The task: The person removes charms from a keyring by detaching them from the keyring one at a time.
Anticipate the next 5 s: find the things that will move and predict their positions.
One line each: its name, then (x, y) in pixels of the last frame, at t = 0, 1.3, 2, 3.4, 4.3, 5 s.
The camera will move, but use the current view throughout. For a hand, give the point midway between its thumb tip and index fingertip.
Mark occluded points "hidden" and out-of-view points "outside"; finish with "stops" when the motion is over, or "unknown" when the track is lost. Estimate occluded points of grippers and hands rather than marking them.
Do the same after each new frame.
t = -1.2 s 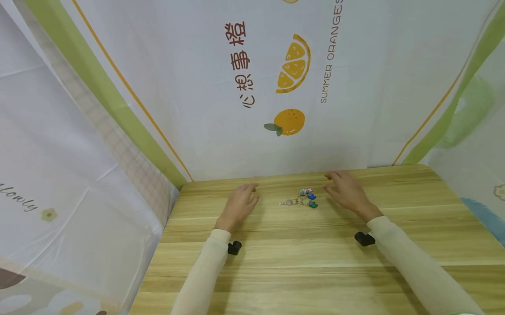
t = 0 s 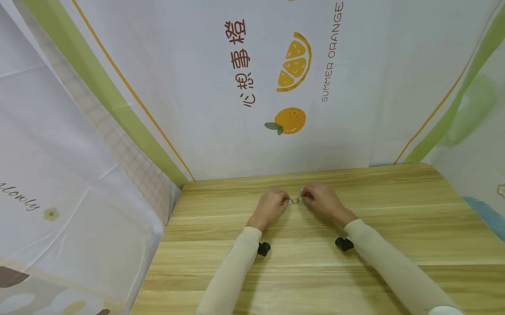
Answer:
left hand: (285, 200) (294, 205) (291, 203) (291, 192) (288, 189) (288, 189)

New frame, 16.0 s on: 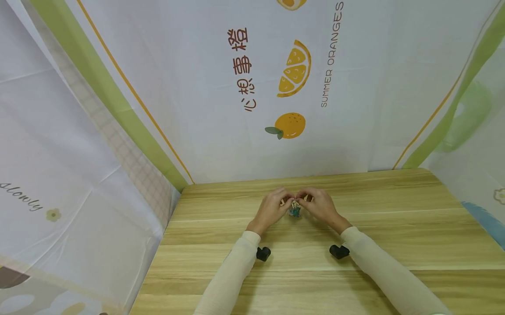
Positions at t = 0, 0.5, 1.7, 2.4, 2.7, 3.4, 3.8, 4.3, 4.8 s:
green charm with small clasp: (296, 212) (294, 211) (295, 209) (301, 202) (304, 204) (312, 198) (320, 195) (330, 192) (339, 190)
right hand: (293, 199) (292, 199) (292, 199) (301, 196) (303, 195) (314, 188) (322, 185) (331, 183) (339, 180)

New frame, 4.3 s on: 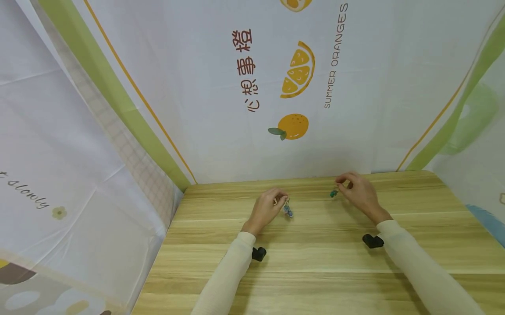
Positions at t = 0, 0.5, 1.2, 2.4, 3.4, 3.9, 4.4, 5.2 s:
green charm with small clasp: (333, 193) (341, 191) (350, 193) (360, 196) stops
right hand: (334, 184) (342, 181) (352, 185) (366, 187) (371, 194) (371, 195) (358, 191) (307, 196)

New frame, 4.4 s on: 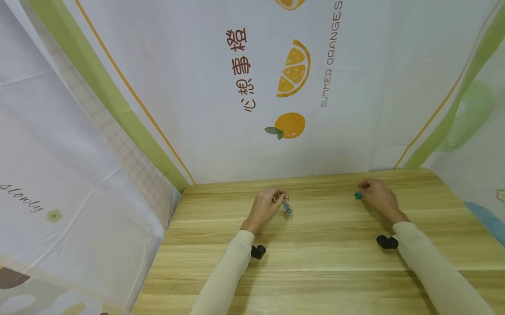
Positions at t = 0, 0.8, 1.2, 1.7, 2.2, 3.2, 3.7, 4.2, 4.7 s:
right hand: (355, 189) (305, 194) (292, 200) (292, 199) (294, 195) (295, 196) (295, 196) (296, 200) (296, 201)

